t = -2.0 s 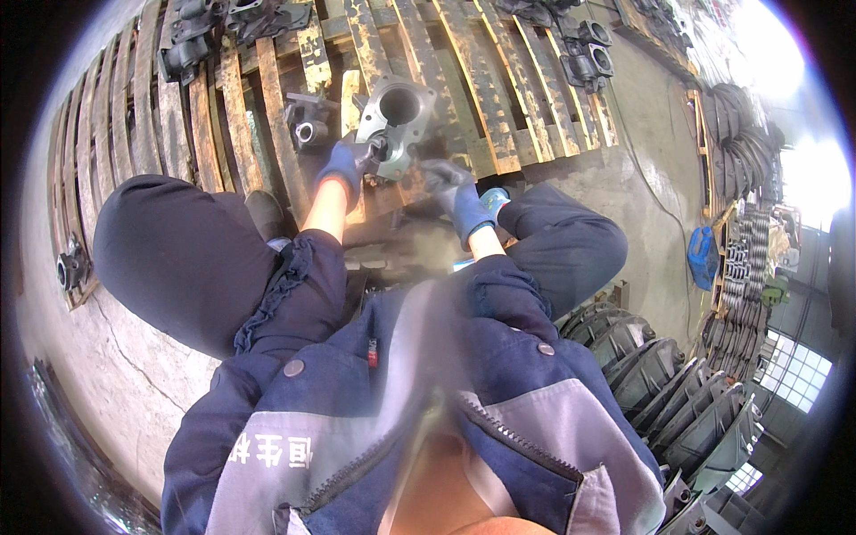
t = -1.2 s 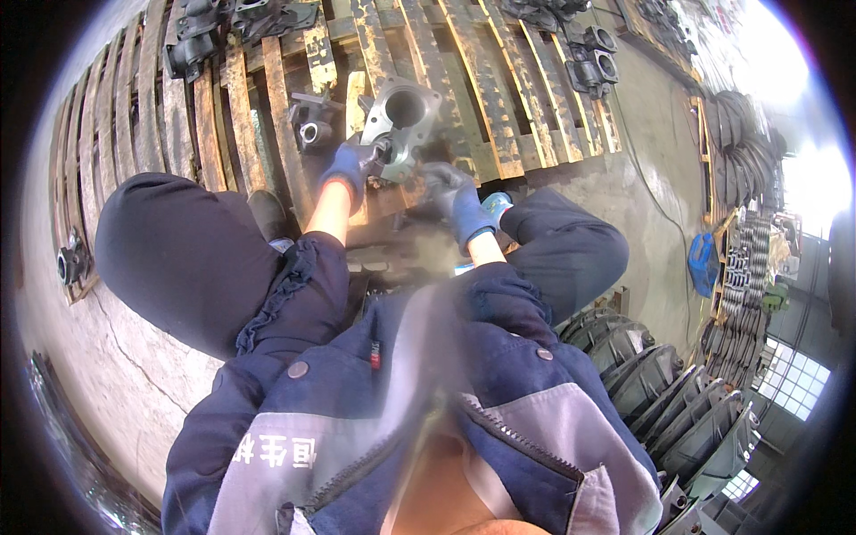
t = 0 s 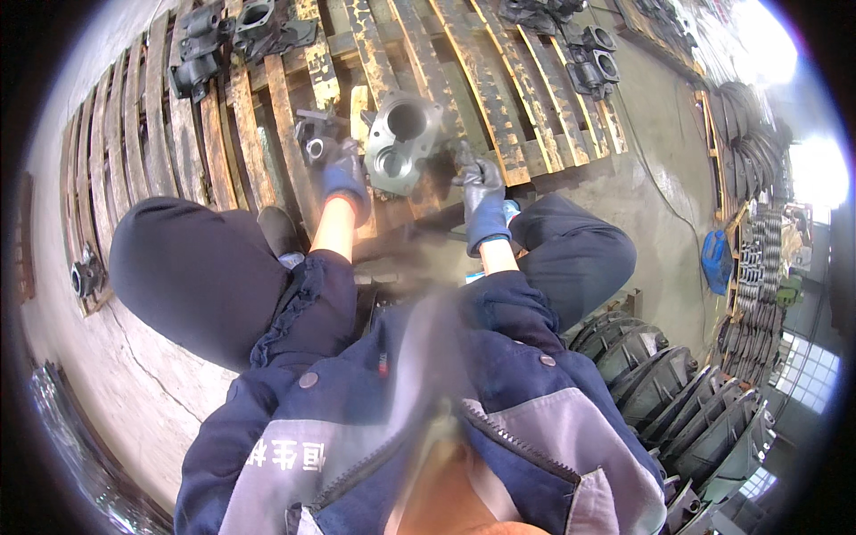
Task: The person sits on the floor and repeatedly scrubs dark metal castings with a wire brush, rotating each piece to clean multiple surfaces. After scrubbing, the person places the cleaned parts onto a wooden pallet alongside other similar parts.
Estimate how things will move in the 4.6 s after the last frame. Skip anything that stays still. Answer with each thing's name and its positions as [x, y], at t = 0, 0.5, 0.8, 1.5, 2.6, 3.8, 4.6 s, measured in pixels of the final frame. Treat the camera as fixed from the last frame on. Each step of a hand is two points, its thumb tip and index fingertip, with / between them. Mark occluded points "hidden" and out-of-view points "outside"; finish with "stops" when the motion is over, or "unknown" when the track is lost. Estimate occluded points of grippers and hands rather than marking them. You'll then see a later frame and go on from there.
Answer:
dark flanged metal casting: [401, 140] [399, 133] [385, 131] [357, 132] [345, 140] [380, 142] [385, 146]
steel hammer: [465, 160] [501, 166] [479, 175] [576, 118] hidden [425, 114] [420, 118]
left hand: [350, 143]/[359, 149] [414, 151]/[412, 140] [403, 152]/[396, 141] [341, 156]/[331, 139] [321, 160]/[320, 160] [360, 163]/[351, 154] [362, 169]/[355, 157]
right hand: [469, 169]/[468, 158] [491, 170]/[491, 163] [465, 171]/[471, 164] [569, 103]/[571, 98] [520, 309]/[521, 313] [434, 136]/[425, 134] [413, 146]/[406, 152]

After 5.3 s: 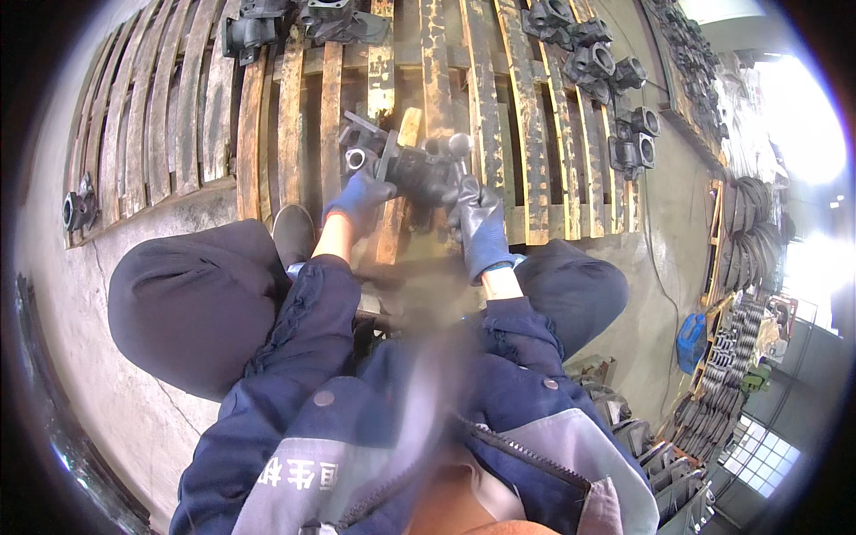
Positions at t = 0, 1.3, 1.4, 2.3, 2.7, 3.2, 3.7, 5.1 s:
steel hammer: [463, 162] [441, 172] [442, 165] [455, 164] [501, 122] [499, 97] [465, 100] [468, 102]
left hand: [389, 191]/[386, 180] [381, 197]/[382, 180] [384, 195]/[385, 178] [382, 191]/[383, 171] [386, 192]/[376, 181] [367, 200]/[377, 184] [383, 196]/[388, 183] [387, 203]/[392, 190]
right hand: [457, 187]/[441, 193] [451, 191]/[447, 193] [449, 188]/[442, 195] [456, 189]/[443, 199] [496, 152]/[477, 161] [463, 81]/[451, 91] [434, 94]/[431, 97] [437, 93]/[430, 103]

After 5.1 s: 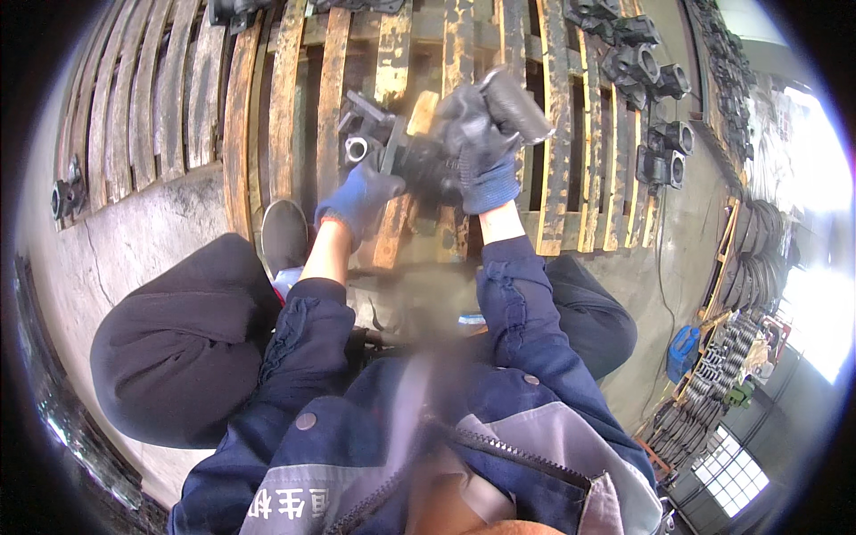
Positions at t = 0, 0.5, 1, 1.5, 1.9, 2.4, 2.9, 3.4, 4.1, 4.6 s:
dark flanged metal casting: [425, 166] [424, 166] [424, 167] [420, 166] [411, 176] [413, 179] [423, 176] [429, 162] outside outside
steel hammer: [502, 114] [523, 114] [522, 109] [533, 101] [524, 161] [530, 177] [536, 188] stops
left hand: [390, 197]/[397, 183] [394, 191]/[393, 171] [393, 185]/[391, 162] [392, 186]/[391, 162] [385, 197]/[377, 168] [389, 197]/[386, 166] [402, 196]/[399, 166] [405, 184]/[394, 158] [330, 114]/[323, 111] [359, 113]/[353, 103]
right hand: [461, 93]/[452, 104] [460, 100]/[451, 107] [462, 86]/[451, 95] [503, 104]/[503, 99] [529, 175]/[534, 165] [502, 164]/[505, 150] [447, 175]/[450, 144] [444, 166]/[445, 155] outside [422, 95]/[424, 95]

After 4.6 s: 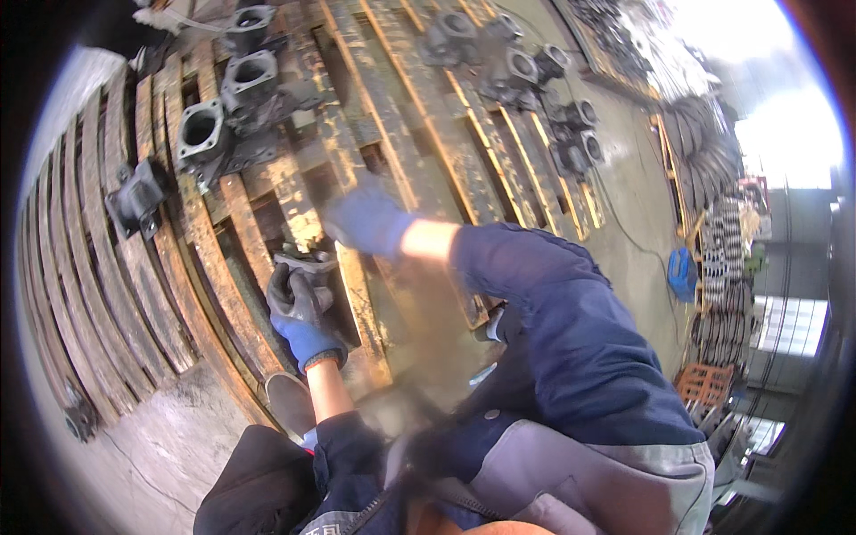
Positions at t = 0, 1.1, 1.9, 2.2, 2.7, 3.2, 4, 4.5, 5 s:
dark flanged metal casting: [452, 40] [498, 83] [409, 156] [369, 220] [382, 233] [378, 230] [367, 245] stops
dark flanged metal casting: [510, 75] [510, 75] [510, 75] [510, 75] [477, 74] [444, 75] [437, 182] stops
dark flanged metal casting: [579, 151] [579, 151] [579, 151] [579, 151] [579, 151] [579, 151] [574, 150] [549, 209] [553, 236]
left hand: [294, 275]/[284, 265] [375, 224]/[358, 203] [342, 195]/[336, 185] [367, 196]/[354, 195] [377, 204]/[366, 184] [388, 209]/[365, 180] [368, 188]/[356, 168] stops
right hand: [337, 230]/[339, 227] [508, 69]/[516, 61] [423, 169]/[419, 170] [376, 256]/[378, 259] [456, 46]/[467, 52] [451, 58]/[461, 61] [568, 139]/[580, 143] [544, 218]/[547, 215] [574, 117]/[585, 110]

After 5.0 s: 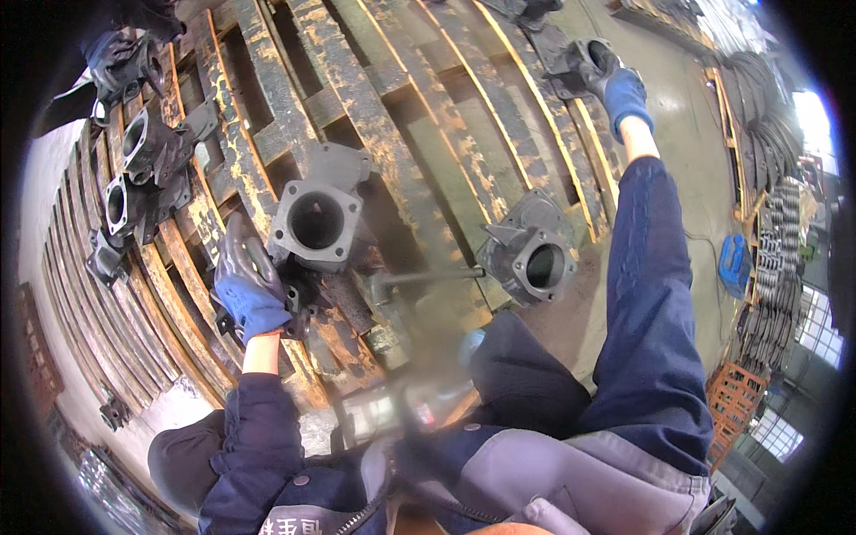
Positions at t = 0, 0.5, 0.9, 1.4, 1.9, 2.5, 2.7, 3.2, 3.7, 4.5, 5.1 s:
dark flanged metal casting: [294, 284] [294, 284] [294, 284] [294, 284] [294, 284] [294, 284] [294, 284] [294, 284] [301, 258] [315, 245] [327, 294]
dark flanged metal casting: [583, 67] [519, 100] [412, 196] stops
dark flanged metal casting: [527, 8] [527, 8] [527, 8] [526, 3] [533, 29] [515, 162] stops
dark flanged metal casting: outside outside outside outside outside outside outside outside [419, 30] [392, 93] [392, 93]
left hand: [250, 239]/[239, 216] [256, 239]/[242, 215] [257, 240]/[243, 216] [260, 249]/[245, 227] [255, 252]/[241, 229] [258, 247]/[244, 220] [258, 251]/[243, 224] [261, 251]/[245, 226] [262, 245]/[249, 219] [286, 273]/[264, 249] [289, 338]/[285, 324]
right hand: [582, 65]/[602, 54] [520, 97]/[534, 87] [431, 175]/[437, 169] [536, 4]/outside [532, 16]/[537, 16] [504, 46]/[529, 48] outside outside [410, 12]/[430, 4] [323, 345]/[332, 321] [394, 315]/[388, 290]

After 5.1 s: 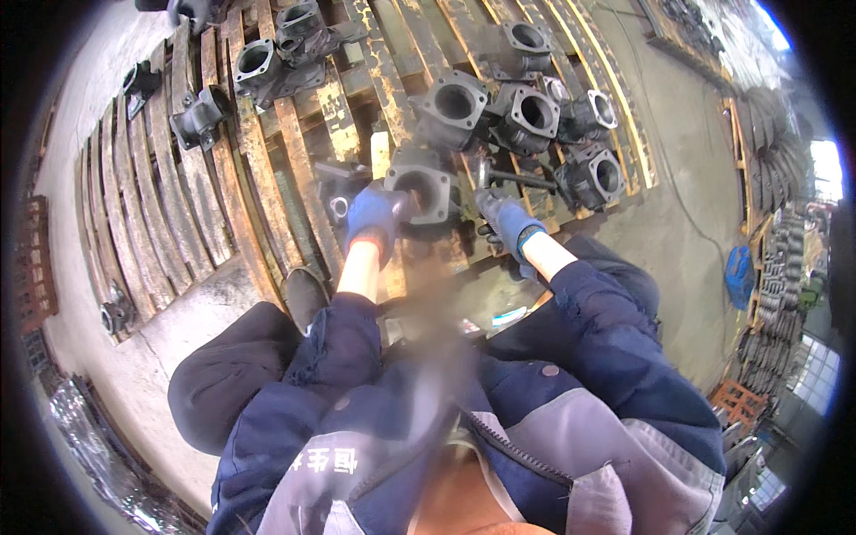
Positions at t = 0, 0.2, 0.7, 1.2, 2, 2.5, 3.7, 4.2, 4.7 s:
dark flanged metal casting: [419, 195] [423, 209] [454, 192] [467, 217] [457, 208] [466, 209] [482, 206] [487, 216] [489, 217]
left hand: [400, 202]/[390, 197] [405, 225]/[396, 210] [351, 211]/[356, 181] [409, 238]/[410, 219] [396, 214]/[416, 228] [396, 207]/[418, 189] [413, 215]/[435, 220] [435, 231]/[448, 220] [425, 213]/[451, 227]
right hand: [476, 221]/[472, 201] [464, 238]/[461, 214] [512, 187]/[500, 168] [517, 215]/[517, 192] [478, 218]/[485, 194] [525, 206]/[507, 175] [527, 194]/[521, 193] [516, 208]/[528, 197] [523, 204]/[526, 199]

